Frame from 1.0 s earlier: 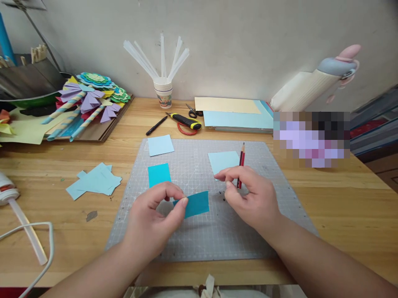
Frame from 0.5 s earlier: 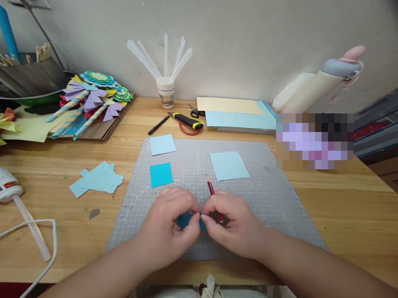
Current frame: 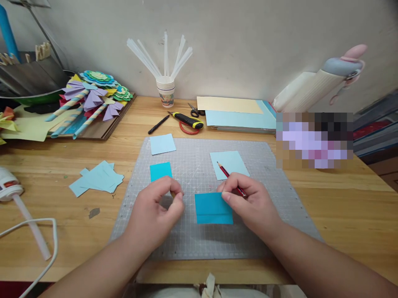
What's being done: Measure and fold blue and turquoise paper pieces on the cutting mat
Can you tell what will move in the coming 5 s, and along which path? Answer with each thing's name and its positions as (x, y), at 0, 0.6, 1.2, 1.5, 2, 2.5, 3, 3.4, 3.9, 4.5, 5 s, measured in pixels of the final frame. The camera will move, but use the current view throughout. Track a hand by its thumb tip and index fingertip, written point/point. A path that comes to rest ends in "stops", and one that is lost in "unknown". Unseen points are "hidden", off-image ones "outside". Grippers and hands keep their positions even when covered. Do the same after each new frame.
red and black pencil: (229, 178) (217, 176) (217, 180) (221, 176) (224, 187) (222, 190) (222, 187) (212, 196) (245, 176) (221, 175) (232, 173)
turquoise paper piece: (213, 209) (201, 210) (200, 196) (201, 197) (195, 204) (194, 209) (199, 210) (193, 221) (224, 210) (201, 192) (208, 212)
left hand: (177, 196)/(180, 202) (188, 197)/(195, 197) (198, 203)/(200, 187) (193, 198)/(197, 193) (198, 203)/(200, 201) (200, 207)/(199, 211) (194, 202)/(193, 205) (194, 214)/(195, 220) (183, 201)/(182, 207) (187, 194)/(187, 191) (202, 207)/(204, 179)
right hand: (222, 195)/(228, 201) (208, 206)/(221, 192) (208, 194)/(226, 194) (210, 194)/(226, 193) (208, 204)/(207, 207) (211, 206)/(206, 209) (210, 206)/(211, 212) (206, 215)/(213, 227) (233, 195)/(236, 206) (212, 193)/(226, 190) (212, 196)/(227, 192)

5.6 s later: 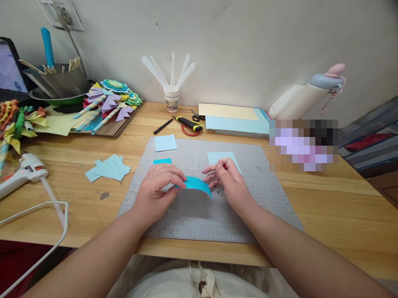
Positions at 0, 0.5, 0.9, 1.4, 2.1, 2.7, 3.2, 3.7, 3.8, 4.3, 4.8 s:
red and black pencil: (215, 169) (211, 172) (214, 170) (209, 172) (208, 175) (217, 169) (216, 173) (215, 174) (215, 175) (219, 173) (215, 171)
turquoise paper piece: (195, 184) (190, 203) (191, 204) (190, 204) (192, 205) (191, 195) (192, 195) (192, 196) (196, 197) (203, 190) (199, 189)
small turquoise paper offcut: hidden hidden hidden hidden hidden hidden hidden hidden (179, 193) (180, 194) (153, 175)
left hand: (180, 184)/(183, 189) (164, 214)/(180, 212) (175, 208)/(185, 197) (176, 207)/(185, 192) (175, 208)/(186, 192) (178, 207)/(184, 193) (178, 207)/(185, 192) (180, 216)/(187, 204) (178, 215)/(186, 203) (179, 194)/(181, 185) (161, 176)/(154, 177)
right hand: (214, 164)/(218, 171) (197, 189)/(204, 184) (200, 187)/(204, 186) (196, 191)/(202, 189) (205, 192)/(205, 192) (203, 182)/(209, 183) (206, 187)/(210, 187) (208, 196)/(210, 193) (209, 198)/(210, 193) (216, 190)/(213, 187) (211, 190)/(210, 188)

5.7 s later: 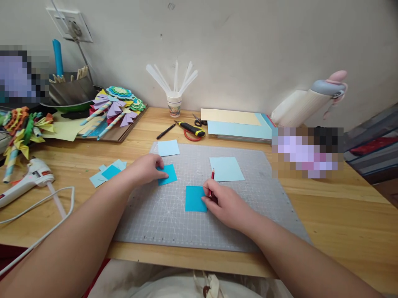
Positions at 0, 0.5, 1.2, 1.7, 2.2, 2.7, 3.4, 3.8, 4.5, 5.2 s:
red and black pencil: (212, 180) (213, 178) (213, 175) (227, 167) (222, 167) (221, 170) (220, 172) (220, 172) (221, 172) (224, 169)
turquoise paper piece: (196, 199) (196, 196) (198, 210) (199, 177) (199, 182) (199, 180) stops
turquoise paper square: (167, 175) (169, 174) (193, 192) (199, 174) (199, 179) stops
left hand: (168, 172)/(162, 168) (172, 182)/(162, 171) (194, 206)/(198, 190) (194, 181)/(192, 182) (194, 183)/(194, 183) (193, 180)/(194, 186) (193, 177)/(189, 185) (196, 177)/(190, 184) (197, 177)/(191, 184) (193, 177)/(195, 180)
right hand: (207, 198)/(210, 198) (206, 196)/(209, 196) (204, 197)/(210, 194) (211, 180)/(214, 183) (207, 183)/(212, 181) (207, 180)/(214, 182) stops

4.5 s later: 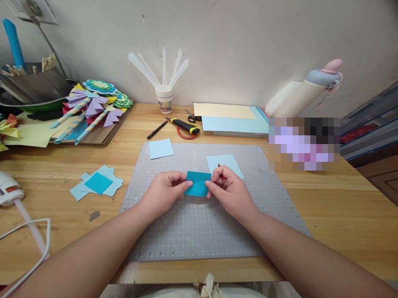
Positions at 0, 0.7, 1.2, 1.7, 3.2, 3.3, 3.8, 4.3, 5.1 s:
red and black pencil: (221, 175) (223, 171) (237, 159) (248, 149) (167, 190) (164, 188) (167, 193) (167, 189) (167, 187)
turquoise paper piece: (198, 184) (199, 182) (187, 170) (192, 153) (189, 157) stops
turquoise paper square: (198, 184) (199, 182) (187, 170) (192, 153) (189, 157) stops
large light blue paper square: (225, 165) (225, 165) (225, 165) (224, 168) (141, 229) stops
left hand: (194, 182)/(189, 190) (190, 182)/(192, 185) (181, 171)/(178, 176) (192, 143)/(188, 138) (109, 273)/(111, 259) (112, 276)/(115, 259) (106, 284)/(118, 259) (107, 281)/(119, 258) (112, 276)/(119, 259)
right hand: (206, 181)/(215, 183) (207, 183)/(216, 184) (240, 152)/(247, 155) (229, 165)/(236, 160) (159, 212)/(163, 207) (158, 213)/(160, 209) (157, 209)/(163, 206) (158, 206)/(163, 202) (157, 206)/(161, 202)

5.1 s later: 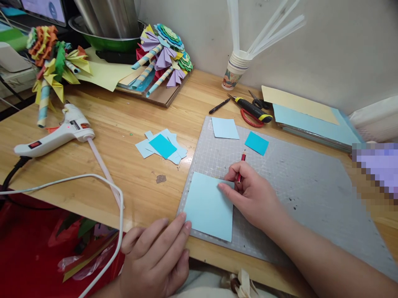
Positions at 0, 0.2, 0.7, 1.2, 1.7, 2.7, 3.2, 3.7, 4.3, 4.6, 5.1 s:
red and black pencil: (241, 170) (241, 170) (254, 162) (214, 170) (214, 192) (218, 184) (245, 228) (240, 247) (239, 247) (253, 230) (224, 166)
left hand: (183, 242)/(191, 227) (183, 242)/(193, 224) (190, 239)/(196, 218) (190, 234)/(194, 219) (188, 229)/(192, 217) (190, 230)/(193, 218) (193, 226)/(195, 224) (192, 223)/(194, 224) (192, 224)/(194, 224) (191, 227)/(195, 223) (180, 233)/(193, 218)
right hand: (223, 185)/(230, 184) (222, 186)/(230, 184) (269, 161)/(242, 156) (199, 171)/(202, 174) (199, 195)/(204, 198) (201, 186)/(208, 190) (225, 227)/(226, 229) (224, 247)/(231, 251) (225, 245)/(230, 250) (234, 227)/(229, 229) (207, 175)/(216, 169)

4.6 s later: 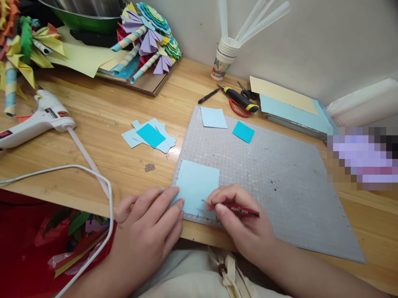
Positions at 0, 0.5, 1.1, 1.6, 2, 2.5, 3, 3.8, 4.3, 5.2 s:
red and black pencil: (235, 209) (210, 153) (231, 158) (326, 154) (298, 163) (286, 163) (290, 162) (296, 160) (276, 175) (232, 191)
large light blue paper square: (197, 190) (197, 192) (208, 187) (267, 171) (260, 173) (251, 172) (254, 171) (257, 178) (247, 196) (196, 188)
left hand: (179, 211)/(183, 207) (169, 218)/(181, 203) (190, 204)/(179, 176) (265, 168)/(242, 168) (254, 155)/(238, 162) (248, 152)/(232, 153) (249, 154)/(231, 143) (248, 161)/(237, 147) (206, 170)/(208, 160) (161, 228)/(174, 216)
right hand: (219, 207)/(214, 209) (195, 162)/(203, 156) (217, 175)/(226, 159) (304, 156)/(309, 153) (279, 162)/(287, 162) (268, 166)/(276, 165) (273, 165)/(280, 161) (280, 161)/(284, 158) (257, 180)/(268, 177) (211, 194)/(222, 192)

